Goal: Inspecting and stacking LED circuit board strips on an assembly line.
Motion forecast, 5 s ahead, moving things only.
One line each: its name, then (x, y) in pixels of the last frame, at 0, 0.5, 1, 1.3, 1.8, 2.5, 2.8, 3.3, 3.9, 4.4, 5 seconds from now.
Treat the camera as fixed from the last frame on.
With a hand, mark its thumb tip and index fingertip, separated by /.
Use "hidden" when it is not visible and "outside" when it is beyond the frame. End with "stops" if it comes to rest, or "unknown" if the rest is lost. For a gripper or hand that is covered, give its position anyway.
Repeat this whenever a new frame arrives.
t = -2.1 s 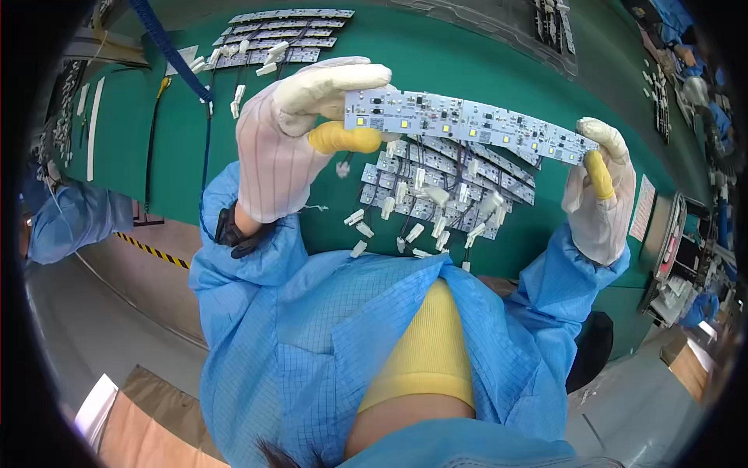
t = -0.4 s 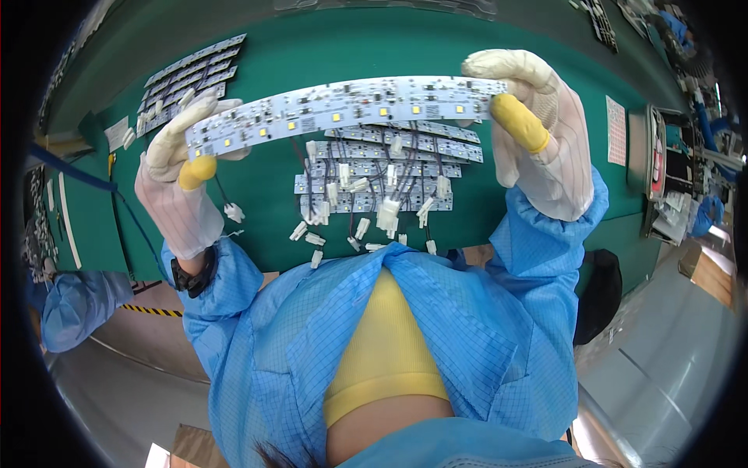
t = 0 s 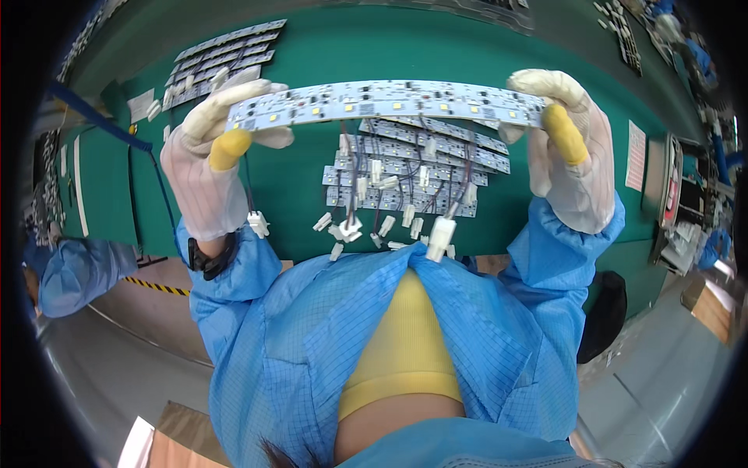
white LED circuit strip: (388, 99) (378, 101) (402, 91) (383, 90) (387, 92) (380, 82) (387, 80) (387, 78) (388, 81) (380, 86) outside
left hand: (246, 110)/(254, 78) (239, 117)/(234, 75) (241, 101)/(251, 76) (239, 127)/(230, 73) (268, 143)/(253, 78) (251, 112)/(251, 63) (254, 85)/(256, 55) (274, 123)/(278, 75) (249, 96)/(262, 78) (265, 86)/(281, 71) (154, 23)/(166, 18)
right hand: (597, 153)/(514, 79) (542, 124)/(512, 74) (563, 130)/(507, 83) (560, 127)/(516, 58) (540, 90)/(505, 58) (561, 120)/(503, 58) (543, 122)/(501, 68) (555, 106)/(498, 49) (549, 74)/(498, 109) (500, 103)/(474, 68) (489, 107)/(470, 89)

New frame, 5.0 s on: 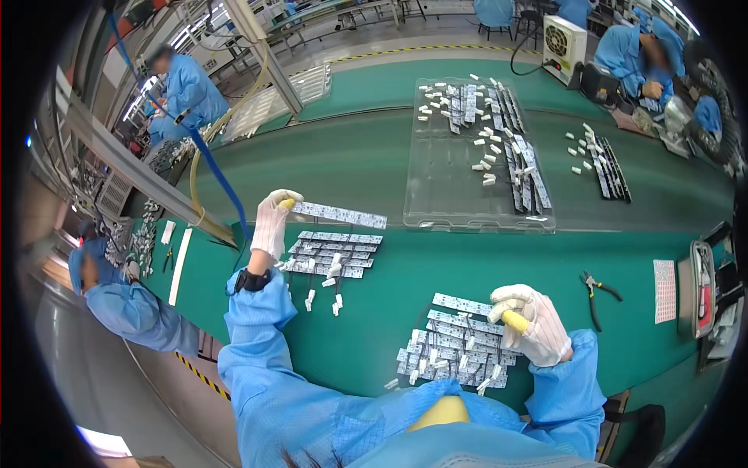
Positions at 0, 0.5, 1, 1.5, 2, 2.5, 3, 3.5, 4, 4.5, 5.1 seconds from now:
white LED circuit strip: (337, 214) (339, 228) (339, 230) (339, 230) (339, 230) (339, 230) (296, 252) hidden hidden hidden hidden
stack of wired LED strips: (333, 255) (333, 255) (333, 255) (333, 255) (333, 255) (296, 295) (299, 274) (325, 155) (305, 175) stops
bunch of wired LED strips: (608, 167) (608, 167) (608, 167) (608, 167) (608, 167) (608, 167) (608, 167) (608, 167) (608, 167) (608, 167) (566, 169)
left hand: (288, 201)/(296, 200) (301, 218)/(298, 203) (302, 216)/(294, 207) (322, 243)/(329, 228) (300, 274)/(302, 258) (270, 296)/(271, 281) (308, 307)/(297, 273) (338, 163)/(319, 149) (405, 309)/(396, 298) (433, 370)/(427, 367) (435, 332)/(434, 340)
right hand: (505, 312)/(497, 298) (506, 309)/(495, 300) (508, 309)/(496, 299) (504, 308)/(498, 300) (509, 307)/(501, 299) (512, 301)/(503, 293) (513, 310)/(507, 297) (518, 315)/(509, 294) (512, 311)/(513, 289) (427, 351)/(411, 317) (543, 168)/(569, 136)

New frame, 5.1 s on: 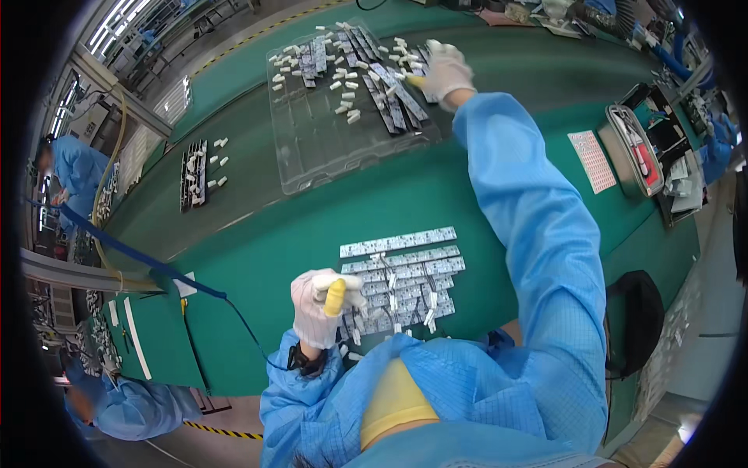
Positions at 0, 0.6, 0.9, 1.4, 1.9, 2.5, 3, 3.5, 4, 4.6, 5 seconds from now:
bunch of wired LED strips: (425, 73) (420, 55) (466, 51) (363, 213) (371, 237) (380, 230) stops
small bundle of wired LED strips: (394, 97) (394, 97) (394, 97) (394, 97) (394, 97) (376, 92) (396, 83) (356, 183) (370, 198) stops
white LED circuit strip: hidden hidden hidden hidden hidden hidden hidden hidden (370, 172) (373, 160) (408, 137)
left hand: (344, 277)/(352, 285) (341, 278)/(351, 283) (325, 281)/(336, 284) (344, 266)/(324, 235) (327, 292)/(325, 281) (302, 260)/(304, 246) (310, 265)/(308, 245) (294, 256)/(301, 248) (290, 262)/(299, 255) (255, 263)/(249, 233) (256, 264)/(257, 237)
right hand: (405, 82)/(423, 43) (426, 69)/(423, 61) (468, 49)/(464, 45) (416, 225)/(378, 206) (402, 226)/(383, 201) (382, 111)/(385, 88) (399, 93)/(402, 76) (393, 187)/(366, 172) (412, 158)/(402, 151) (441, 154)/(437, 144) (454, 151)/(452, 143)

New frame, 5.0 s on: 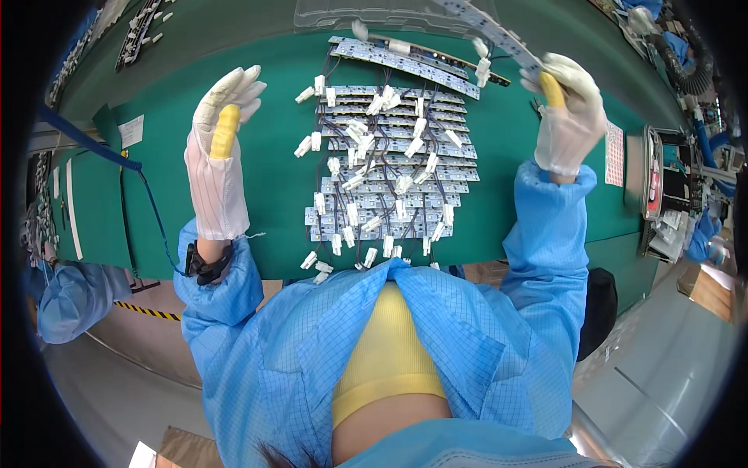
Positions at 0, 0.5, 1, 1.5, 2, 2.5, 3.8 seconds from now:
white LED circuit strip: (491, 28) (432, 24) (434, 36) (451, 20) (568, 25) outside (504, 11)
white LED circuit strip: (438, 55) (438, 55) (381, 61) (391, 47) (436, 52) (411, 46) (409, 62)
left hand: (225, 105)/(239, 70) (231, 109)/(246, 76) (339, 92)/(337, 41) (325, 61)/(329, 36) (336, 68)/(364, 39) (332, 39)/(369, 23) (368, 73)/(370, 59)
right hand: (536, 71)/(537, 63) (511, 51)/(512, 42) (517, 69)/(515, 56) (504, 62)/(502, 46) (608, 35)/(598, 14) (622, 91)/(603, 57) (567, 91)/(550, 58)

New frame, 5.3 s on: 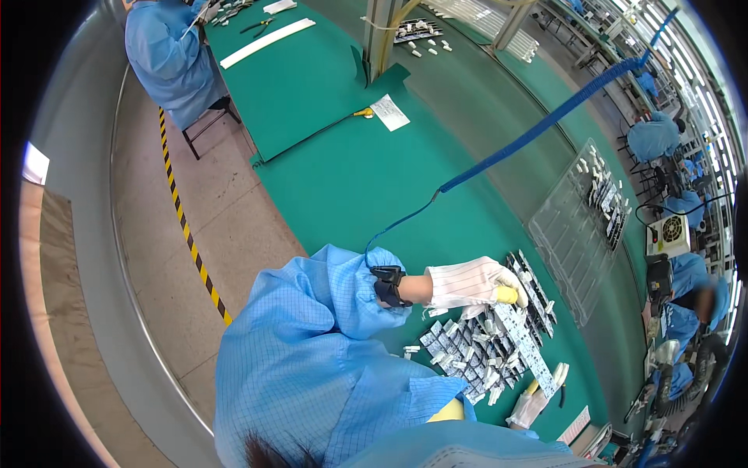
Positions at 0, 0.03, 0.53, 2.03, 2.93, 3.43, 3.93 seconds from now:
white LED circuit strip: (525, 345) (525, 345) (536, 322) (534, 335) (534, 333) (534, 326) (512, 327)
left hand: (517, 303)/(520, 305) (517, 302)/(520, 305) (509, 271)/(521, 287) (500, 316)/(516, 288) (504, 311)/(521, 289) (509, 322)/(525, 281) (507, 291)/(508, 270)
right hand: (540, 377)/(562, 362) (540, 377)/(563, 362) (537, 376)/(560, 364) (571, 368)/(570, 352) (579, 371)/(576, 354) (571, 369)/(566, 352) (590, 456)/(592, 459)

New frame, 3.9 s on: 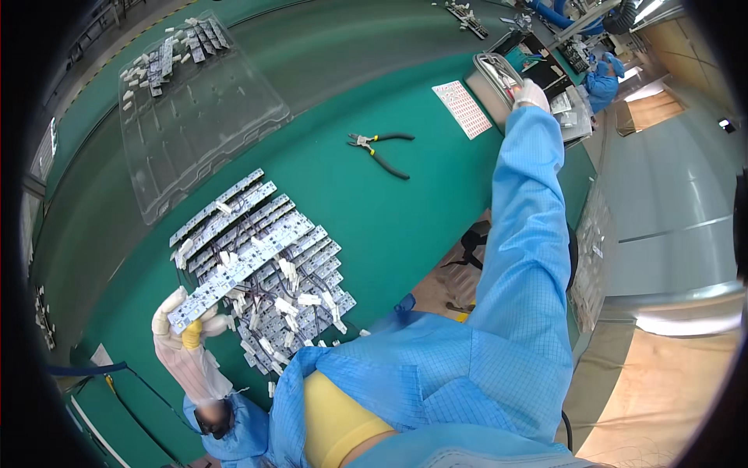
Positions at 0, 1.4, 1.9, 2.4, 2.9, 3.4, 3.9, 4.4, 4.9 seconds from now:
white LED circuit strip: (243, 269) (233, 256) (230, 263) (205, 269) (230, 285) (218, 292) (216, 290) (215, 282) (211, 292)
small pink-handled brush: (510, 84) (246, 229) hidden hidden hidden hidden hidden hidden hidden
left hand: (186, 311)/(174, 288) (200, 284)/(189, 263) (193, 293)/(190, 271) (179, 324)/(158, 293) (216, 349)/(177, 318) (189, 342)/(166, 318) (168, 342)/(148, 318) (165, 332)/(147, 313) (190, 347)/(158, 322)
right hand: (512, 83)/(517, 80) (276, 195)/(260, 192) (503, 69)/(513, 68) (270, 212)/(265, 181) (289, 210)/(280, 178) (293, 219)/(267, 188) (287, 238)/(259, 210) (288, 252)/(251, 220) (276, 211)/(259, 186)

